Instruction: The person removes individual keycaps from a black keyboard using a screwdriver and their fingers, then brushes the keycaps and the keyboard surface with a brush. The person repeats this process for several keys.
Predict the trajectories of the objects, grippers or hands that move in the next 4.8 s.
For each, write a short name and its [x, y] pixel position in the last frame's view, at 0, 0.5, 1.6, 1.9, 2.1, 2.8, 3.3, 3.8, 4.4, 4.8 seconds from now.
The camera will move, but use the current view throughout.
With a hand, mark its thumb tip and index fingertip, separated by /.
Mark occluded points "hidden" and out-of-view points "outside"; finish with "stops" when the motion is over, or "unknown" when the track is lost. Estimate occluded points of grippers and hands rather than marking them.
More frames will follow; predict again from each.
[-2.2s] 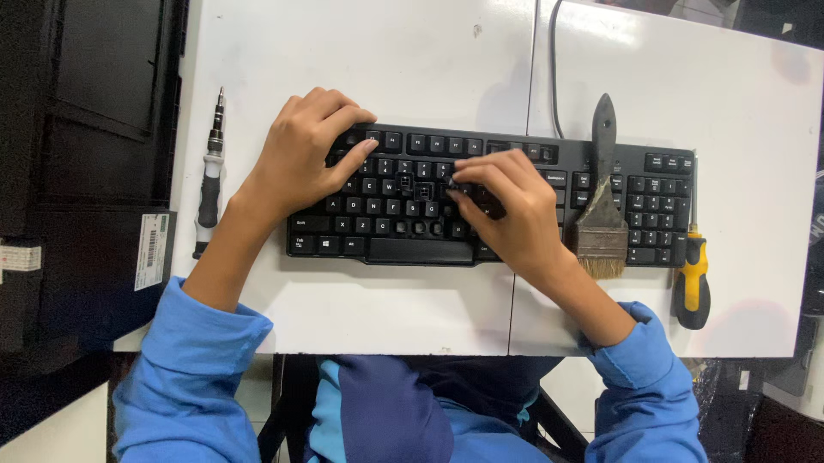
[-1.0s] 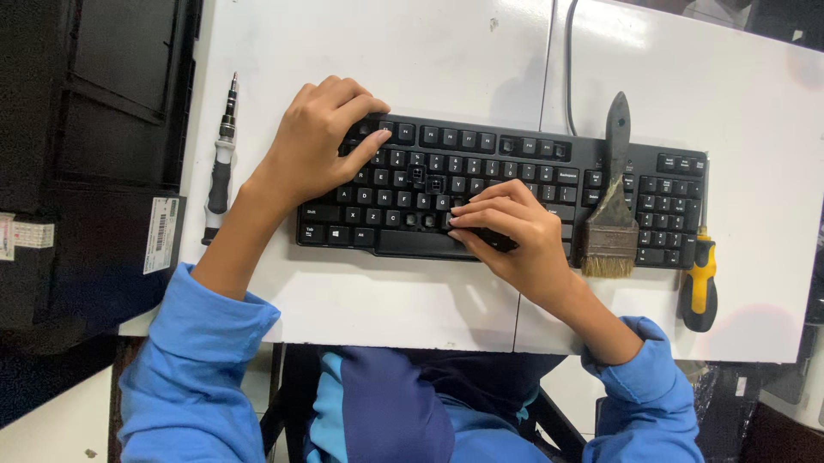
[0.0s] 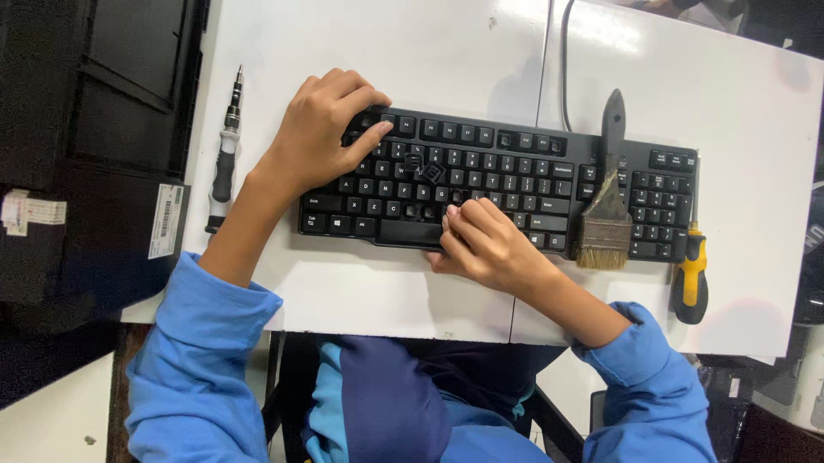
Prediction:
black keycap: [433, 172] [427, 162] [431, 203] [419, 206] [418, 210] [421, 180] [424, 194] [426, 214] [429, 208] [433, 211]
left hand: [388, 125]/[382, 109] [385, 127]/[381, 109] [385, 124]/[381, 109] [386, 125]/[382, 110] [386, 126]/[382, 109] [385, 125]/[381, 110] [385, 125]/[381, 110] [385, 125]/[381, 109] [425, 187]/[427, 147] [417, 170]/[423, 156]
right hand: [424, 251]/[449, 229] [429, 170]/[432, 158] [441, 206]/[433, 201] [423, 211]/[420, 200] [419, 220]/[419, 205] [440, 193]/[425, 189] [430, 200]/[429, 192] [431, 222]/[424, 217] [418, 246]/[424, 215] [421, 246]/[428, 215]

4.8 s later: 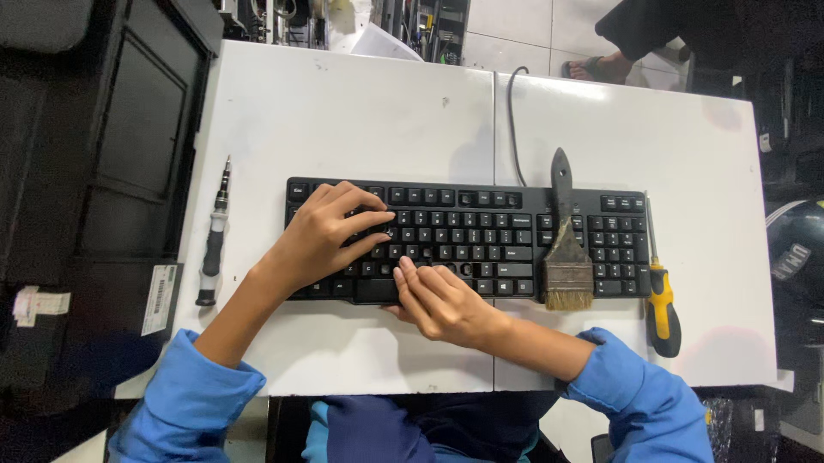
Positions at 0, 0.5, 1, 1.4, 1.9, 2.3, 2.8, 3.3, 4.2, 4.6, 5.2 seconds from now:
yellow and black screwdriver: [661, 292] [661, 292] [661, 292] [661, 292] [661, 292] [661, 292] [661, 292] [661, 292] [689, 323] [445, 340] [437, 338]
black keycap: hidden hidden [387, 234] [397, 257] [388, 256] [378, 268] [379, 267] hidden hidden hidden hidden
left hand: [384, 234]/[388, 221] [384, 236]/[388, 225] [382, 232]/[382, 241] [400, 258]/[387, 264] [389, 242]/[389, 248] [301, 169]/[324, 178] [299, 163]/[321, 174] [320, 172]/[328, 181] [336, 227]/[327, 179] [355, 297]/[341, 187] [359, 294]/[346, 189]
right hand: [391, 304]/[396, 274] [396, 309]/[400, 277] [414, 269]/[410, 252] [393, 272]/[396, 256] [393, 265]/[392, 251] [382, 271]/[377, 271] [371, 298]/[378, 275] [426, 299]/[418, 273] [711, 332]/[693, 327] [455, 356]/[444, 328] [446, 369]/[422, 328]

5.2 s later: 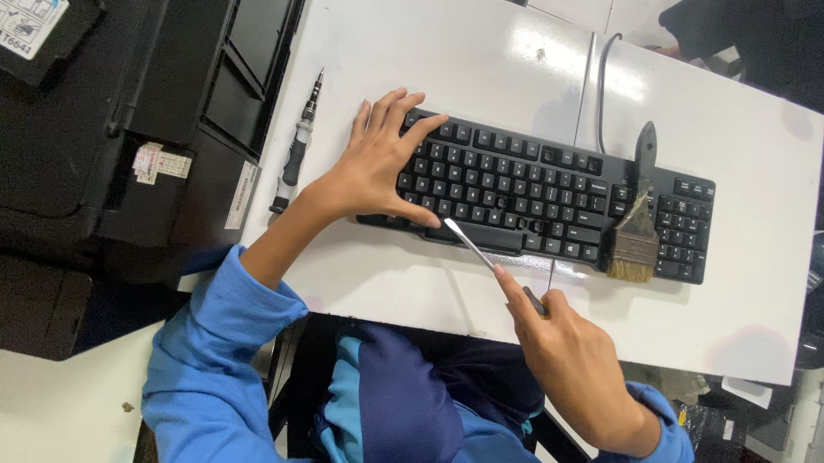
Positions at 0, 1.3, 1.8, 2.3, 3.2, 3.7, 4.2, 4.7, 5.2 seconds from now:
yellow and black screwdriver: [512, 283] [493, 276] [486, 272] [489, 266] [486, 260] [486, 253] [479, 267] [459, 257] [457, 252]
left hand: [439, 229]/[445, 121] [435, 208]/[447, 130] [435, 206]/[447, 131] [435, 204]/[448, 134] [415, 197]/[445, 134] [415, 196]/[444, 131] [415, 192]/[442, 131] [390, 190]/[431, 135] [393, 189]/[429, 137]
right hand: [515, 314]/[500, 271] [502, 309]/[480, 266] [490, 298]/[473, 259] [496, 292]/[475, 252] [490, 291]/[470, 252] [491, 279]/[472, 245] [490, 300]/[469, 258] [468, 288]/[445, 244] [462, 284]/[442, 239]

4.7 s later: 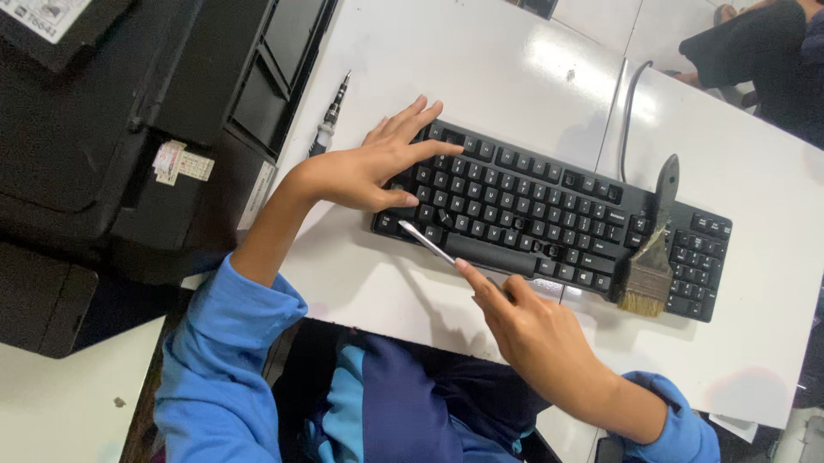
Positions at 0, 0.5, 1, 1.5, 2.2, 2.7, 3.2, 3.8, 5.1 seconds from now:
yellow and black screwdriver: [474, 277] [472, 271] [712, 257] [745, 296] [741, 308] [742, 309] [743, 316] [742, 312] [740, 324]
black keycap: [444, 219] [444, 219] [444, 219] [472, 224] [476, 224] [468, 216] [471, 170] [485, 171] hidden
left hand: [410, 202]/[459, 151] [413, 202]/[456, 153] [437, 220]/[462, 182] [455, 236]/[473, 233] [483, 225]/[458, 229] [484, 236]/[448, 222] [482, 179]/[440, 189] [497, 185]/[493, 175] [466, 165]/[457, 143]
right hand: [481, 310]/[462, 264] [475, 305]/[460, 258] [703, 256]/[713, 230] [733, 305]/[748, 285] [731, 309]/[748, 296] [730, 314]/[747, 297] [729, 315]/[747, 298] [726, 314]/[748, 298] [642, 259]/[703, 222]

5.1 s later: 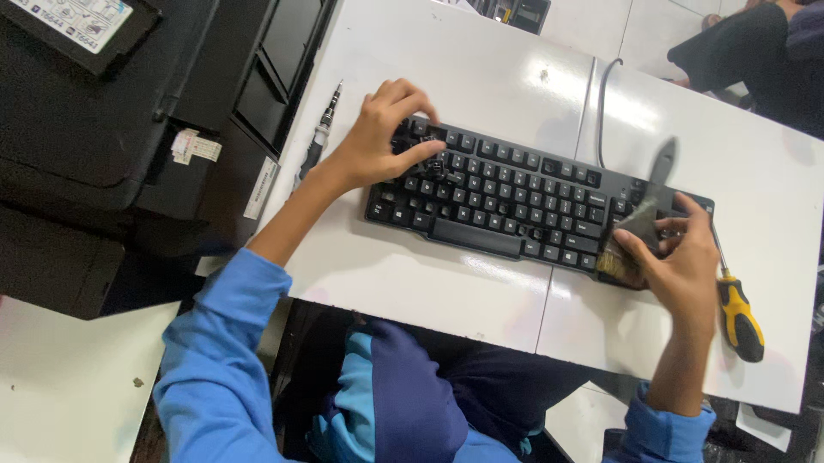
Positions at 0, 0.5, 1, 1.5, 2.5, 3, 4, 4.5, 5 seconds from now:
paintbrush with dark handle: [640, 225] [708, 182] [457, 217] [428, 193] [427, 188] [437, 186] [697, 218] [620, 245] [605, 247]
black keycap: hidden hidden hidden hidden hidden hidden [560, 173] [583, 179] [577, 184]
left hand: [442, 146]/[434, 128] [469, 146]/[466, 118] [452, 183]/[456, 129] [451, 182]/[456, 131] [457, 172]/[460, 131] [429, 163]/[419, 125] [571, 179]/[576, 164] [586, 186]/[597, 169] [586, 185]/[586, 184]
right hand: [621, 234]/[676, 196] [685, 184]/[695, 162] [444, 213]/[421, 192] [388, 185]/[373, 174] [407, 197]/[390, 176] [430, 205]/[435, 192] [698, 198]/[723, 179] [608, 208]/[622, 180] [590, 214]/[599, 191]

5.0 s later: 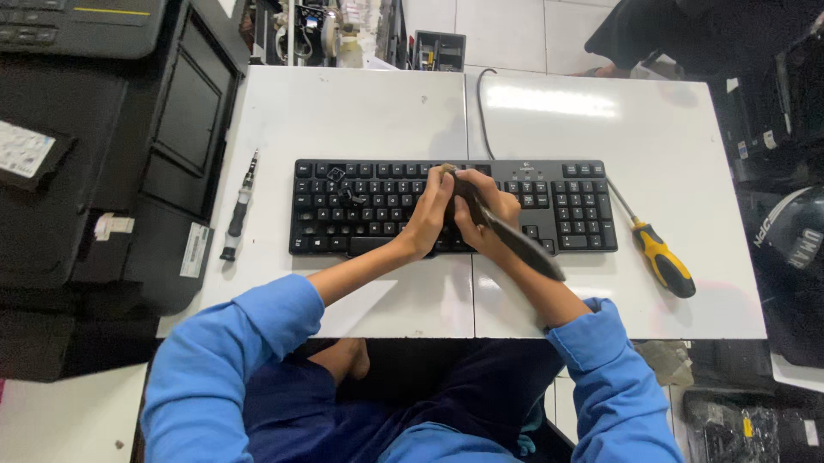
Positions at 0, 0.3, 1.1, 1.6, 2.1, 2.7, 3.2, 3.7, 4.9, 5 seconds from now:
paintbrush with dark handle: [496, 223] [485, 233] [542, 191] [530, 185] [440, 149] [457, 146] [447, 128] [407, 121] [380, 125] [379, 127]
black keycap: [448, 176] [449, 176] [451, 177] [454, 177] [340, 128] [322, 126] [319, 133] [319, 133] [329, 129] [325, 129]
left hand: [447, 175]/[462, 174] [436, 173]/[464, 173] [448, 177]/[459, 159] [457, 186]/[461, 161] [340, 138]/[352, 114] [325, 130]/[328, 124] [326, 135]/[329, 130] [317, 133]/[333, 119] [331, 133]/[334, 118] [326, 129]/[331, 115]
right hand: [459, 197]/[458, 176] [449, 207]/[453, 185] [508, 167]/[510, 138] [497, 164]/[495, 146] [406, 131]/[401, 118] [430, 126]/[420, 126] [420, 116]/[413, 89] [362, 116]/[362, 103] [354, 110]/[346, 85] [353, 112]/[345, 94]

